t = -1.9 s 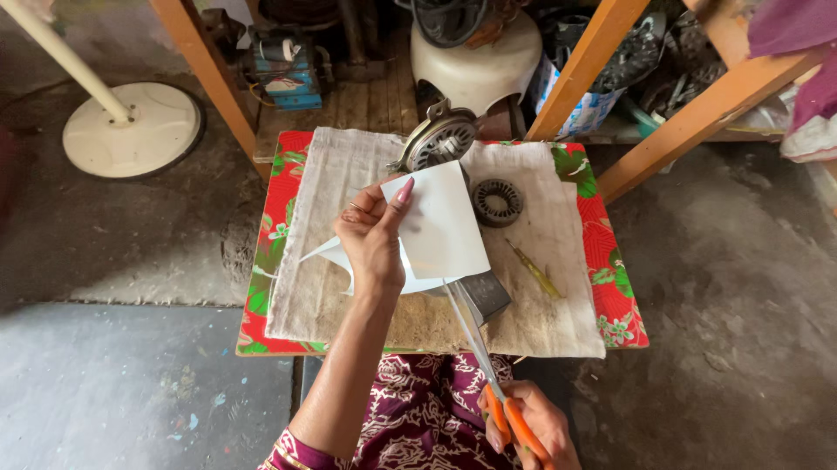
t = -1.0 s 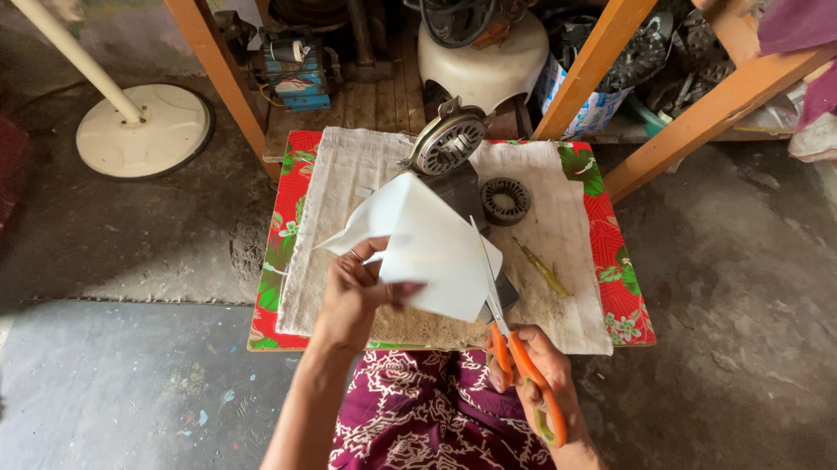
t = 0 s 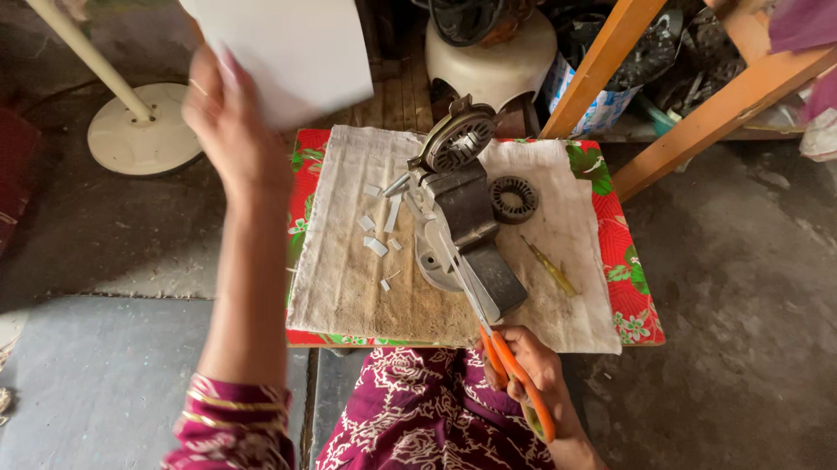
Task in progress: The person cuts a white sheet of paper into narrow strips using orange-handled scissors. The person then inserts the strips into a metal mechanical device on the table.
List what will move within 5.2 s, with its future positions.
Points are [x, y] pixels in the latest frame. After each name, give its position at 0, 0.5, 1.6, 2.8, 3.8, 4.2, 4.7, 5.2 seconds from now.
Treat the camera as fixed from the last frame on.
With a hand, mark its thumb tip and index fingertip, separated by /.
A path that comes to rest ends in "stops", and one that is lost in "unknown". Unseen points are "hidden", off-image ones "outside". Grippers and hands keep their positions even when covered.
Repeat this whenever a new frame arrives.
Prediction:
orange-handled scissors: [489, 333] [457, 353] [414, 294] [412, 293] [488, 382] [483, 370] [480, 378] [484, 368]
long white paper sheet: [294, 52] [360, 186] [348, 173] [355, 177] [388, 246] [375, 237] [350, 254] [329, 305]
left hand: [240, 71]/[256, 56] [375, 250]/[378, 258] [375, 242]/[370, 222] [375, 244]/[368, 226] [402, 328]/[401, 331] [387, 353]/[387, 357] [307, 167]/[275, 142] [306, 236]/[297, 237]
right hand: [513, 380]/[488, 337] [473, 388]/[456, 357] [427, 315]/[415, 318] [427, 321]/[416, 314] [508, 417]/[495, 382] [512, 399]/[489, 367] [495, 412]/[482, 378] [504, 403]/[489, 370]

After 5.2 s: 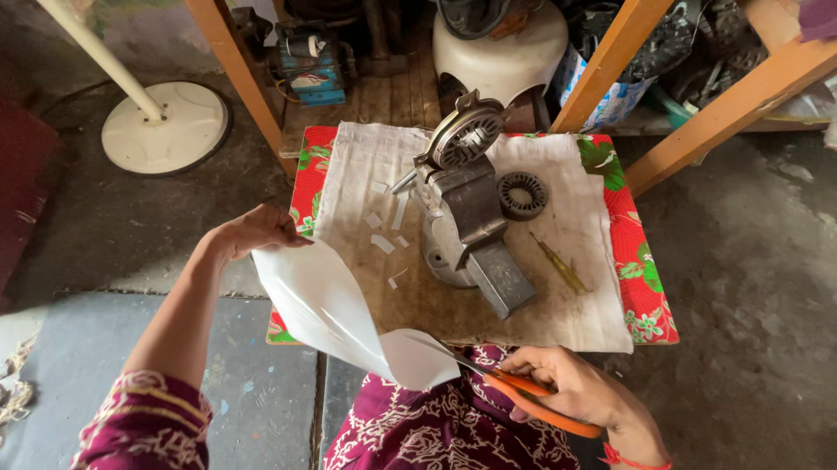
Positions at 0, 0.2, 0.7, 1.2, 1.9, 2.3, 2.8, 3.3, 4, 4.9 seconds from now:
orange-handled scissors: [489, 375] [505, 384] [498, 353] [540, 263] [521, 270] [524, 265] [549, 265] [437, 329] [409, 304] [401, 295]
long white paper sheet: [333, 313] [356, 277] [322, 207] [336, 186] [331, 186] [367, 171] [344, 177] [372, 186] [360, 185] [356, 185]
left hand: [309, 245]/[300, 246] [270, 199]/[271, 202] [272, 262]/[259, 276] [288, 227]/[292, 223] [315, 221]/[300, 210] [349, 229]/[340, 223] [325, 230]/[291, 217] [347, 251]/[318, 227] [350, 258]/[310, 226] [347, 249]/[315, 204]
right hand: [510, 410]/[494, 376] [534, 411]/[512, 376] [534, 382]/[510, 349] [541, 302]/[548, 268] [530, 289]/[535, 252] [532, 297]/[549, 264] [552, 298]/[568, 267] [461, 351]/[445, 338] [448, 318]/[417, 307] [430, 320]/[399, 306]

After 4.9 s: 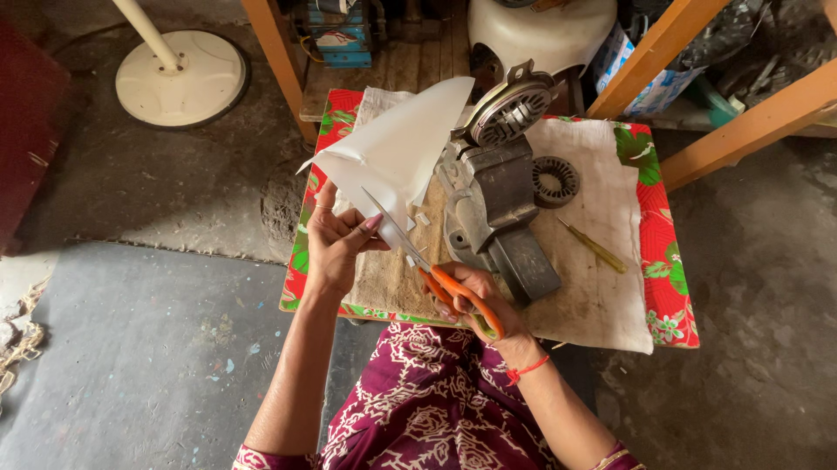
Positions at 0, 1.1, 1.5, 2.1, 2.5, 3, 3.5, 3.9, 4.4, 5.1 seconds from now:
orange-handled scissors: [430, 272] [434, 273] [436, 273] [438, 275] [434, 279] [438, 280] [445, 277] stops
long white paper sheet: [392, 150] [393, 150] [395, 148] [402, 147] [387, 137] [374, 138] [394, 123] [401, 138] [397, 136] [393, 133]
left hand: [377, 218]/[346, 167] [377, 220]/[349, 169] [378, 219]/[352, 170] [370, 212]/[357, 181] [360, 198]/[346, 169] [362, 202]/[342, 154] [377, 195]/[361, 147] [389, 198]/[375, 148] [384, 198]/[368, 147] [376, 204]/[361, 151]
right hand: [461, 301]/[426, 283] [457, 300]/[429, 289] [457, 296]/[435, 288] [479, 300]/[450, 287] [464, 305]/[442, 292] [463, 309]/[439, 288] [467, 309]/[443, 286] [470, 306]/[440, 284] [468, 300]/[436, 283] [465, 302]/[447, 283]

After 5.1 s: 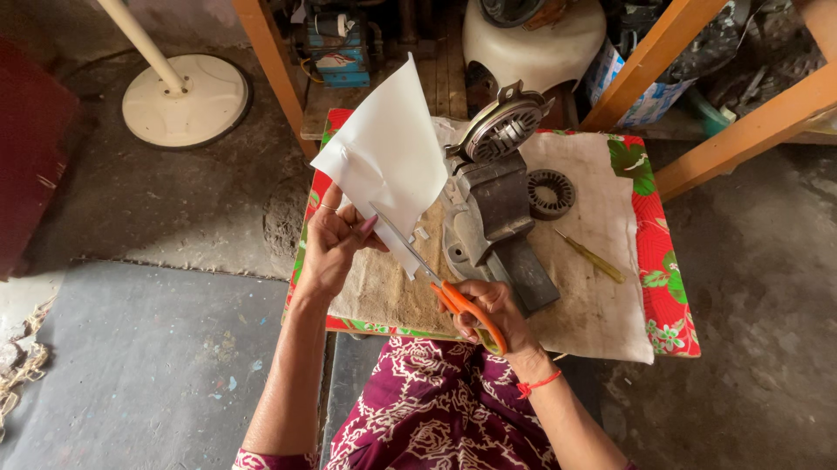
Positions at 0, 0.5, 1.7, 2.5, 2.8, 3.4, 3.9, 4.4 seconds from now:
orange-handled scissors: [443, 286] [442, 287] [440, 280] [438, 277] [432, 273] stops
left hand: [373, 220]/[357, 168] [364, 194]/[360, 183] [372, 203]/[372, 182] [370, 208]/[372, 193] [372, 211]/[373, 192] [359, 191]/[354, 179] [365, 194]/[351, 172] [366, 194]/[352, 173]
right hand: [463, 316]/[445, 297] [459, 321]/[446, 299] [459, 310]/[439, 290] [457, 306]/[433, 287] [453, 305]/[429, 282] [458, 301]/[442, 276] [451, 305]/[438, 280] [451, 300]/[437, 276]

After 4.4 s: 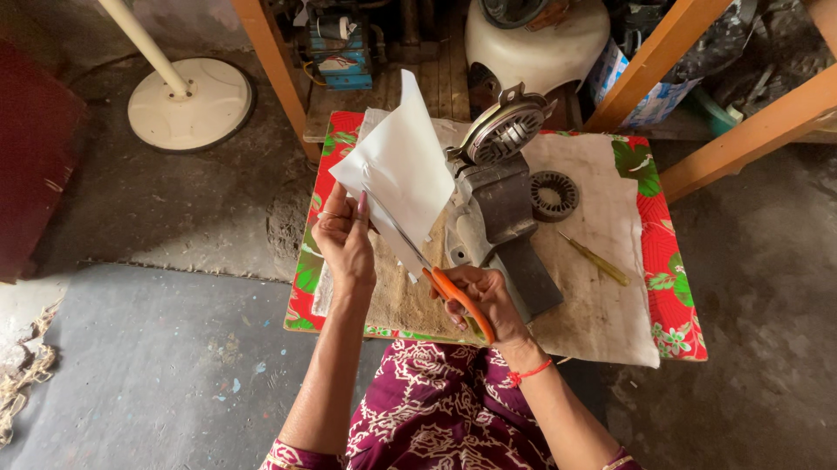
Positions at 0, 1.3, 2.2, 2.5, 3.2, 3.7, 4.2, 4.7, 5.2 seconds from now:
orange-handled scissors: [434, 272] [430, 262] [424, 260] [424, 261] [432, 258] [434, 260] [440, 260] [433, 258] [450, 263]
long white paper sheet: [399, 163] [404, 161] [418, 158] [421, 160] [402, 168] stops
narrow white paper strip: hidden hidden hidden [402, 244] [411, 248] [413, 250] [414, 259] hidden hidden
left hand: [365, 198]/[351, 177] [382, 208]/[371, 191] [374, 197]/[369, 185] [382, 204]/[374, 190] [400, 224]/[395, 211] [405, 230]/[402, 220] [407, 245]/[407, 239] [309, 355]/[297, 360] [328, 234]/[313, 218]
right hand: [451, 304]/[437, 280] [444, 296]/[431, 269] [442, 293]/[430, 266] [436, 297]/[428, 273] [441, 286]/[429, 276] [446, 290]/[434, 275] [444, 284]/[438, 279] [440, 281]/[436, 279] [456, 288]/[451, 279]

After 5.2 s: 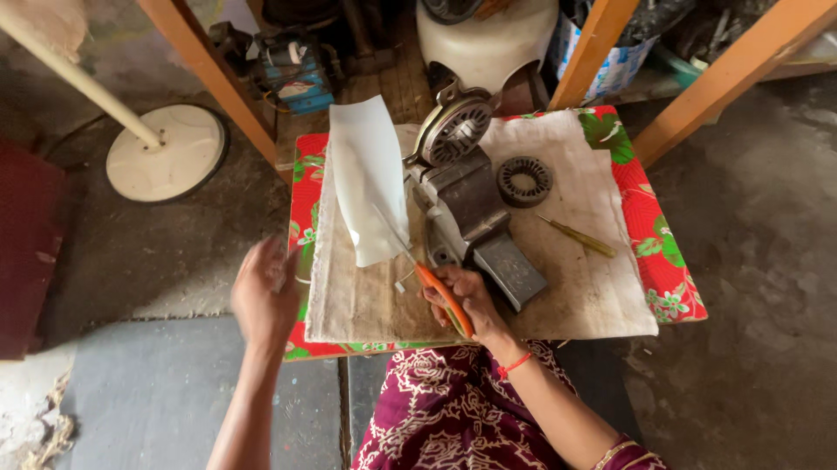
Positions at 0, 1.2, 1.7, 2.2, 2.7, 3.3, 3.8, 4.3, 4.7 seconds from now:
orange-handled scissors: [418, 268] [549, 228] [547, 225] [546, 226] [548, 224] [563, 224] [490, 357] [483, 363] [495, 321]
long white paper sheet: [369, 180] [402, 290] [410, 291] [433, 303] [445, 345] [518, 152] [466, 188] [496, 219] [527, 246]
left hand: [292, 261]/[274, 248] [407, 304]/[368, 269] [373, 246]/[334, 199] [359, 259]/[324, 247] [362, 275]/[357, 266] [377, 269]/[371, 261] [376, 256]/[348, 244] [383, 258]/[371, 248] [391, 267]/[379, 250]
right hand: [428, 292]/[423, 283] [554, 258]/[565, 227] [553, 254]/[566, 225] [549, 252]/[564, 226] [550, 252]/[565, 224] [565, 247]/[586, 221] [498, 401]/[502, 354] [500, 403]/[490, 376] [513, 361]/[496, 338]

